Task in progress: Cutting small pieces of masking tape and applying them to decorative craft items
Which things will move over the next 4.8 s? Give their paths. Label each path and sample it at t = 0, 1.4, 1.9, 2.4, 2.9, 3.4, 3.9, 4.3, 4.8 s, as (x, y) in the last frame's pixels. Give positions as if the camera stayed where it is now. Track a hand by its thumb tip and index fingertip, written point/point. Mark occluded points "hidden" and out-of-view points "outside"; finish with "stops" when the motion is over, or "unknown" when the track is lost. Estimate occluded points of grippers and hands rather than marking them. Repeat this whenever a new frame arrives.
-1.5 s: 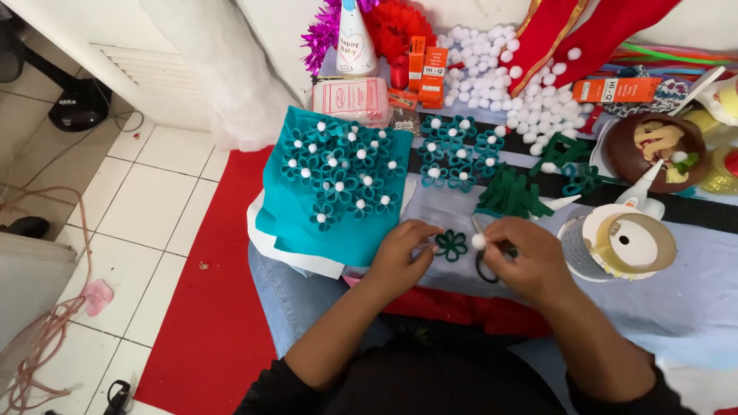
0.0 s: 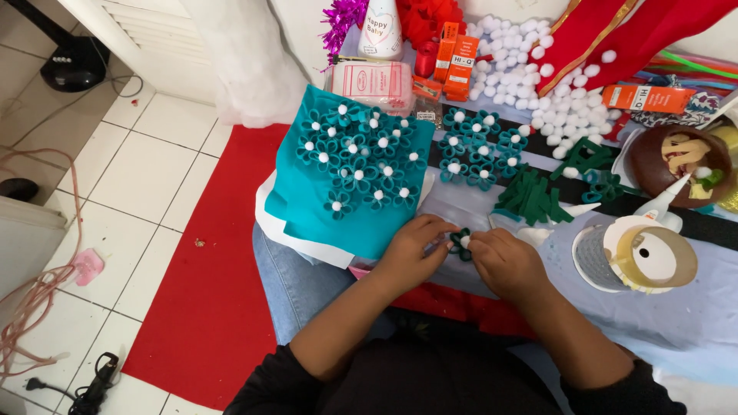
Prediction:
green felt flower: (461, 243) (467, 249) (466, 248) (465, 247) (463, 246) (465, 244) (482, 233) (445, 196) (447, 200)
white pom-pom: (466, 241) (464, 249) (464, 250) (462, 249) (463, 247) (467, 244) (484, 233) (445, 195) (446, 201)
left hand: (450, 243)/(459, 230) (461, 248)/(462, 248) (456, 244)/(459, 242) (455, 243)/(459, 242) (452, 242)/(458, 237) (451, 242)/(457, 238) (439, 237)/(446, 231) (439, 249)/(444, 248) (445, 246)/(450, 243)
right hand: (470, 239)/(467, 242) (476, 249)/(477, 249) (475, 251)/(473, 249) (477, 250)/(473, 250) (478, 249)/(482, 244) (480, 240)/(482, 239) (496, 233)/(497, 232) (461, 184)/(462, 196) (537, 218)/(534, 207)

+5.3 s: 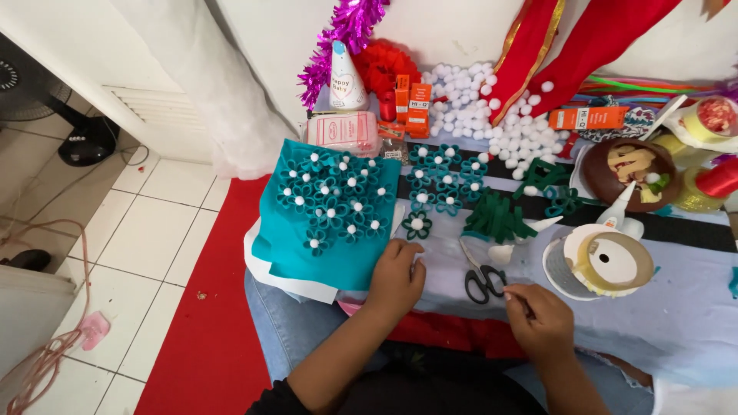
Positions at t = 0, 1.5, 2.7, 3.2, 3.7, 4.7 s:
green felt flower: (416, 225) (432, 226) (419, 227) stops
yellow masking tape roll: (613, 262) (613, 262) (641, 269) (684, 261) (708, 247) (502, 349)
silver ribbon spool: (585, 263) (585, 263) (618, 268) (654, 261) (660, 262) (660, 262)
left hand: (419, 266)/(423, 251) (430, 227)/(434, 216) (456, 262)/(467, 258) (455, 260)/(466, 256) (454, 262)/(464, 258) (493, 328)/(518, 314)
right hand: (510, 298)/(507, 290) (515, 299)/(513, 292) (596, 285)/(730, 291) (630, 290)/outside (716, 278)/(720, 275) (538, 339)/(545, 322)

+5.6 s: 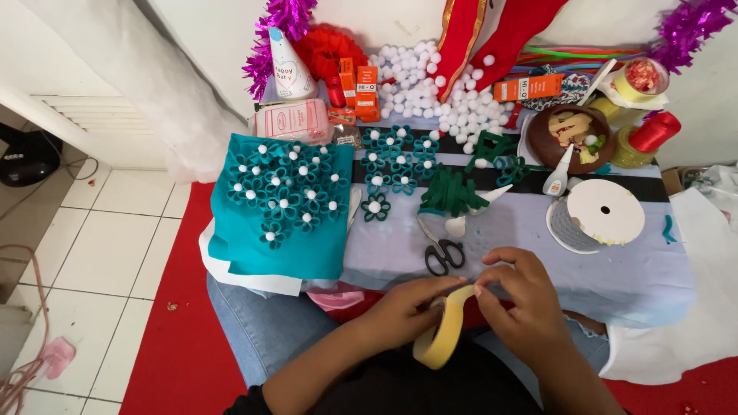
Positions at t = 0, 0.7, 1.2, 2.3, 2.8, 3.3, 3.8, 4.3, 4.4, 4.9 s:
yellow masking tape roll: (441, 330) (425, 326) (406, 314) (388, 312) (380, 305) (382, 296) (390, 305) stops
black-handled scissors: (439, 249) (439, 249) (439, 249) (439, 249) (436, 262) (452, 286) stops
small white glue bottle: (455, 226) (455, 226) (455, 226) (482, 178) stops
left hand: (439, 312)/(462, 282) (428, 316)/(442, 286) (407, 311)/(421, 279) (393, 306)/(403, 277) (390, 297)/(398, 268) (395, 294)/(399, 259) (398, 302)/(411, 268) stops
right hand: (479, 295)/(480, 289) (454, 281)/(458, 276) (426, 283)/(433, 258) (480, 188)/(496, 176) (438, 283)/(443, 248) (457, 314)/(450, 280) (461, 306)/(449, 276) stops

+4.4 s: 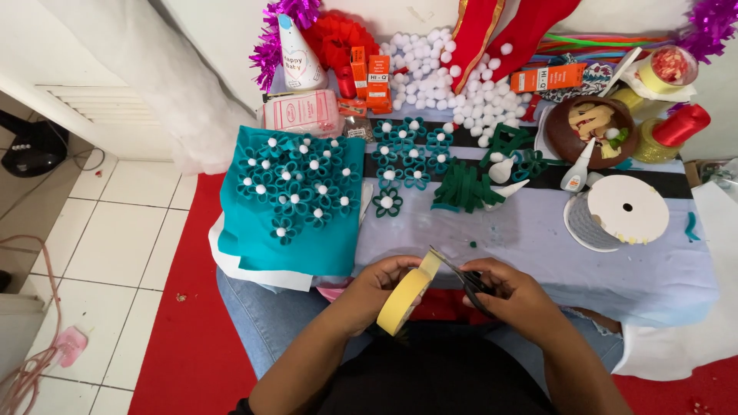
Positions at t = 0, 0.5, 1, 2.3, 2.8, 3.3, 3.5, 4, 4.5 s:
yellow masking tape roll: (404, 300) (402, 300) (401, 300) (381, 281) (405, 294) stops
black-handled scissors: (465, 279) (463, 279) (462, 280) (459, 298) (473, 284) stops
left hand: (416, 299)/(424, 264) (417, 299)/(424, 263) (416, 299)/(423, 263) (403, 283)/(412, 242) (415, 290)/(426, 255) (421, 292)/(432, 263) stops
right hand: (473, 301)/(462, 270) (471, 300)/(461, 270) (474, 300)/(461, 271) (482, 299)/(443, 305) (480, 312)/(470, 276) (482, 306)/(469, 273) stops

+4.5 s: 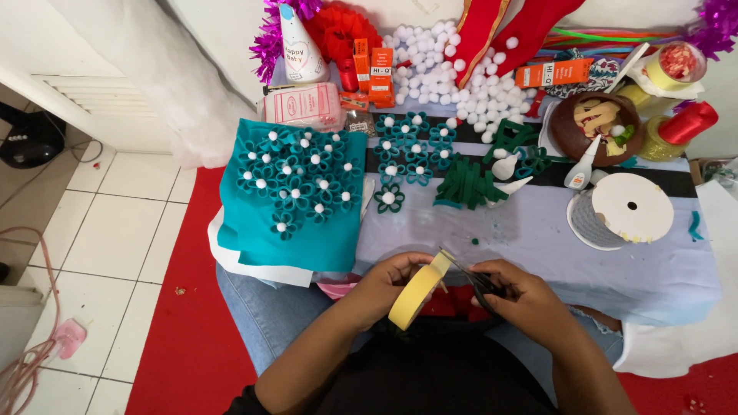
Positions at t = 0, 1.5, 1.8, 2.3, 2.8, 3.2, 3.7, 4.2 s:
yellow masking tape roll: (415, 295) (377, 281) (380, 280) (388, 277) (415, 296) stops
black-handled scissors: (474, 279) (466, 298) (465, 298) (468, 306) (477, 281) stops
left hand: (425, 290)/(436, 260) (403, 286)/(410, 245) (403, 288)/(412, 248) (409, 280)/(412, 243) (428, 298)/(437, 262) stops
right hand: (487, 302)/(470, 272) (470, 312)/(459, 287) (486, 305)/(452, 299) (475, 325)/(458, 298) (486, 307)/(474, 276) (490, 307)/(473, 275) (488, 304)/(471, 275) (485, 303)/(470, 275)

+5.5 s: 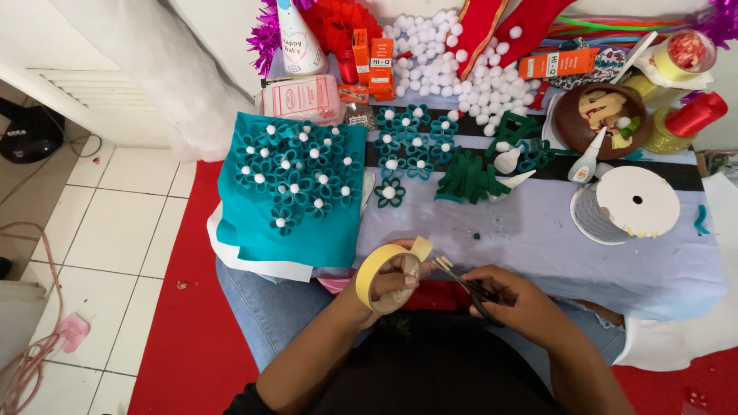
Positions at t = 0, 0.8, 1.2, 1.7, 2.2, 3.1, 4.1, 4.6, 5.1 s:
yellow masking tape roll: (387, 278) (393, 285) (394, 287) (393, 288) (396, 290) (401, 280) (634, 195) (651, 190) (651, 190)
black-handled scissors: (469, 287) (475, 295) (476, 296) (476, 295) (476, 295) (541, 232) (633, 225) (628, 199) (501, 253)
small cut masking tape pieces: (443, 264) (445, 270) (446, 273) (445, 273) (447, 273) (445, 270) (449, 233) (451, 216) (448, 236)
left hand: (412, 279)/(418, 245) (413, 289)/(425, 252) (415, 292)/(429, 255) (420, 294)/(432, 256) (417, 291)/(431, 260) (423, 283)/(433, 252) (448, 238)/(454, 214) (437, 224)/(435, 191) (433, 229)/(439, 200)
right hand: (473, 309)/(463, 282) (493, 299)/(462, 296) (499, 302)/(462, 300) (498, 298)/(460, 302) (498, 297)/(460, 302) (532, 253)/(547, 224) (624, 247)/(624, 227) (622, 231)/(649, 184) (497, 274)/(490, 242)

